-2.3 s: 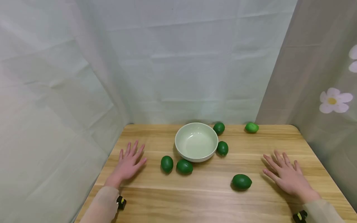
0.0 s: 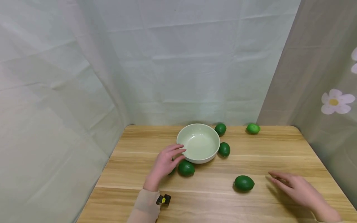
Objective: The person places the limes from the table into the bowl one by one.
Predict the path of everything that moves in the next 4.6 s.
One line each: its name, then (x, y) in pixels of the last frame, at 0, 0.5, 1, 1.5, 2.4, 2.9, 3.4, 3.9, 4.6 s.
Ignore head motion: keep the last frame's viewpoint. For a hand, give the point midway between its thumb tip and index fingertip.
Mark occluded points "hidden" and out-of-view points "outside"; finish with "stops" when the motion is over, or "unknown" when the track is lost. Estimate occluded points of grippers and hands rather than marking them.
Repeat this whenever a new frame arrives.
right hand: (264, 178) (263, 177) (263, 177) (260, 176) (257, 177) (255, 178) (254, 178) (252, 179) (243, 183)

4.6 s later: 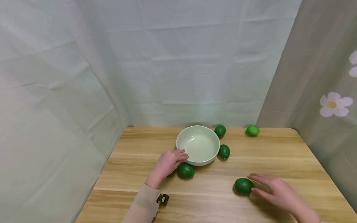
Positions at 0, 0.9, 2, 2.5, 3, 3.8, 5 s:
dark green lime: (244, 186) (244, 187) (247, 183) (248, 179) (247, 173) (242, 166) (217, 146)
right hand: (244, 185) (235, 189) (238, 186) (240, 181) (239, 175) (234, 168) (209, 147)

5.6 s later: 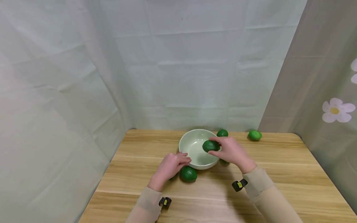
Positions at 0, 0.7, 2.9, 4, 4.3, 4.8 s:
dark green lime: (211, 147) (206, 145) (200, 142) stops
right hand: (202, 147) (197, 145) (192, 143) stops

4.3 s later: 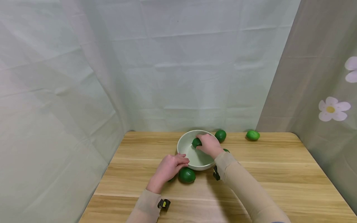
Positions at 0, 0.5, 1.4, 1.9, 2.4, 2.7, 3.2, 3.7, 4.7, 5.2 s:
right hand: (190, 143) (190, 143) (191, 140) (193, 138) (199, 137) (203, 137) (213, 138) (221, 139) (230, 145) (232, 149)

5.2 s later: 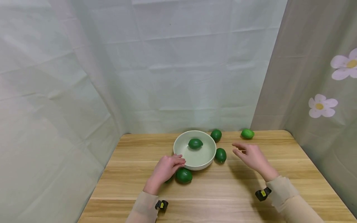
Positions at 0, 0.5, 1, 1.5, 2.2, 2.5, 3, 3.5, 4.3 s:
right hand: (227, 147) (223, 150) (218, 151) (215, 151) (212, 152) stops

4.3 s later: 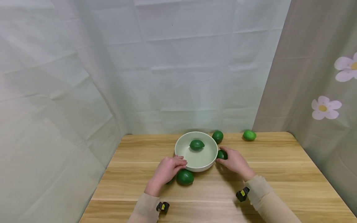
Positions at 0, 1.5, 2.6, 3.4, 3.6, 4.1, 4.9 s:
right hand: (212, 154) (214, 154) (215, 156) (218, 155) (218, 154) stops

